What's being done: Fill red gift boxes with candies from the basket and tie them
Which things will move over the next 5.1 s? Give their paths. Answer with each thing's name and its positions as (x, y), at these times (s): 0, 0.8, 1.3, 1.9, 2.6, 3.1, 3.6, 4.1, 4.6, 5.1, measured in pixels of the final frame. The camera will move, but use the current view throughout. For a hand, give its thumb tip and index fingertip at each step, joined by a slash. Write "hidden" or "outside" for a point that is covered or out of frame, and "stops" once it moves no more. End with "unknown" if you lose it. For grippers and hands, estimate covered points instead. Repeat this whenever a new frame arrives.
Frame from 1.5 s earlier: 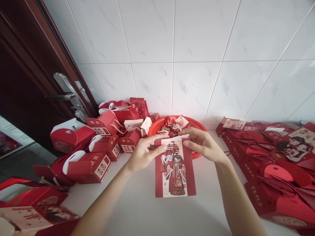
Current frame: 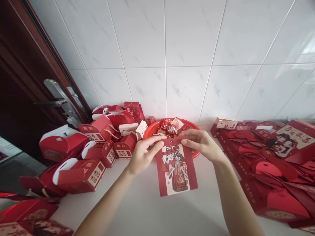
red gift box with bride and groom in traditional robes: (176, 167) (180, 162) (181, 164) (179, 161) (191, 145) (272, 130) (274, 138) stops
cream and red gift box with cartoon couple faces: (32, 229) (32, 229) (32, 229) (32, 229) (32, 229) (32, 229) (32, 229) (32, 229) outside (90, 231)
left hand: (164, 142)/(167, 138) (174, 139)/(176, 138) (175, 140)/(176, 139) (174, 140)/(176, 141) (170, 135)/(169, 129) (183, 151)/(181, 157) (188, 163)/(187, 168) (172, 188)/(177, 185) (38, 208)/(25, 214) (70, 208)/(78, 187)
right hand: (180, 141)/(178, 140) (184, 136)/(183, 139) (183, 137)/(182, 140) (185, 137)/(181, 139) (204, 126)/(203, 131) (291, 122)/(289, 124) (286, 127)/(292, 126) (262, 114)/(261, 109) (201, 132)/(199, 131) (197, 133)/(196, 134)

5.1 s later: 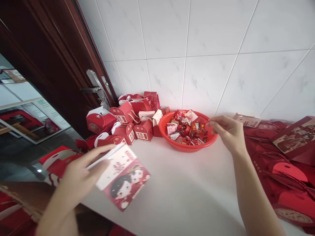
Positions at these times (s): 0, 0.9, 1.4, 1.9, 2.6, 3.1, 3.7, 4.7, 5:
cream and red gift box with cartoon couple faces: (121, 176) (179, 155) (178, 155) (177, 160) (185, 161) stops
left hand: (107, 161)/(112, 149) (180, 134)/(181, 132) (180, 145)/(185, 144) (179, 147)/(182, 145) (179, 124)/(181, 123) (180, 146)/(178, 137) (184, 142)/(182, 134) (186, 149)/(187, 144) (188, 146)/(188, 142)
right hand: (209, 122)/(208, 123) (186, 139)/(191, 144) (188, 145)/(193, 151) (185, 146)/(193, 153) (197, 141)/(200, 148) (195, 130)/(195, 134) (195, 129)/(195, 132) (198, 128)/(197, 129) (198, 128)/(197, 129)

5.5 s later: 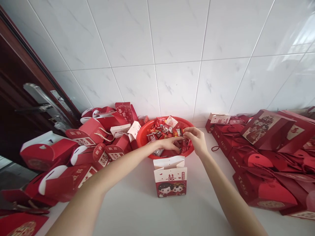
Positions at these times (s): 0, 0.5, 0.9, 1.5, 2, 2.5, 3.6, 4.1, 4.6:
handful of red-wrapped candies: (187, 142) (186, 139) (179, 134) (176, 138) (181, 131) (181, 135) (189, 131) (189, 131) (186, 132)
left hand: (179, 153)/(187, 144) (183, 145)/(184, 138) (175, 133)/(177, 123) (173, 126)/(173, 125) (176, 129)/(178, 123) (176, 131)/(176, 129) (179, 154)/(178, 151) (177, 136)/(178, 136) (177, 128)/(174, 131)
right hand: (185, 132)/(185, 131) (186, 131)/(187, 130) (176, 136)/(179, 130) (176, 140)/(176, 138) (180, 131)/(181, 133) (179, 135)/(181, 136) (190, 125)/(190, 127) (191, 124)/(191, 126) (185, 127)/(184, 128)

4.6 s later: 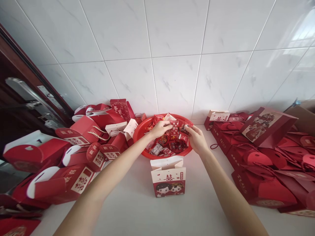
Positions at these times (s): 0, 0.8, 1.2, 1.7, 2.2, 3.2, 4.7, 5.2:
yellow and silver wrapped candy: hidden hidden hidden hidden hidden (156, 136) (169, 135) (166, 137)
left hand: (175, 126)/(172, 129) (181, 125)/(178, 126) (182, 124)/(179, 124) (177, 120)/(176, 121) (179, 125)/(178, 127) (154, 141)/(159, 135) (169, 129)/(171, 125) (161, 133)/(163, 125)
right hand: (184, 125)/(183, 126) (180, 131)/(177, 128) (181, 129)/(179, 129) (184, 126)/(181, 126) (180, 129)/(177, 128) (181, 128)/(181, 129) (179, 129)/(178, 130) (177, 130)/(177, 132)

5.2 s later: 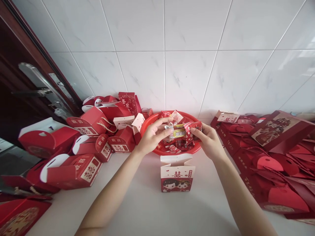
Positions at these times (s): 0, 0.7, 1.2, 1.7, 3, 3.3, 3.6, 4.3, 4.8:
handful of red-wrapped candies: (192, 130) (196, 129) (193, 133) (194, 133) (189, 135) (186, 137) (190, 136) (194, 135) (196, 134)
yellow and silver wrapped candy: (176, 133) (175, 130) (177, 129) (179, 129) (175, 136) (172, 131) (171, 128) (173, 130) (175, 131)
left hand: (173, 129)/(173, 121) (172, 136)/(169, 125) (173, 133)/(167, 129) (175, 136)/(169, 130) (174, 132)/(174, 131) (169, 126)/(167, 127) (164, 123)/(163, 123) (167, 123)/(166, 127) (169, 126)/(167, 129)
right hand: (190, 127)/(188, 130) (195, 124)/(193, 126) (186, 128)/(183, 130) (190, 126)/(188, 133) (177, 136)/(177, 138) (173, 143)/(174, 138) (178, 137)/(177, 137) (181, 134)/(184, 138) (184, 135)/(188, 139)

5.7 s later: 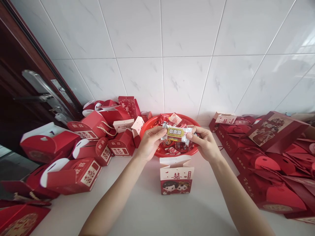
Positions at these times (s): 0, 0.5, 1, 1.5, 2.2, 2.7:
yellow and silver wrapped candy: (176, 133) (175, 132) (175, 133) (180, 132) (180, 138) (185, 130)
left hand: (168, 130)/(167, 132) (168, 130)/(168, 130) (168, 129)/(169, 129) (170, 132)/(166, 126) (173, 135)/(169, 133) (172, 149)/(176, 149)
right hand: (186, 134)/(192, 139) (186, 134)/(190, 138) (183, 134)/(189, 139) (188, 130)/(193, 137) (183, 136)/(182, 136) (186, 130)/(187, 133)

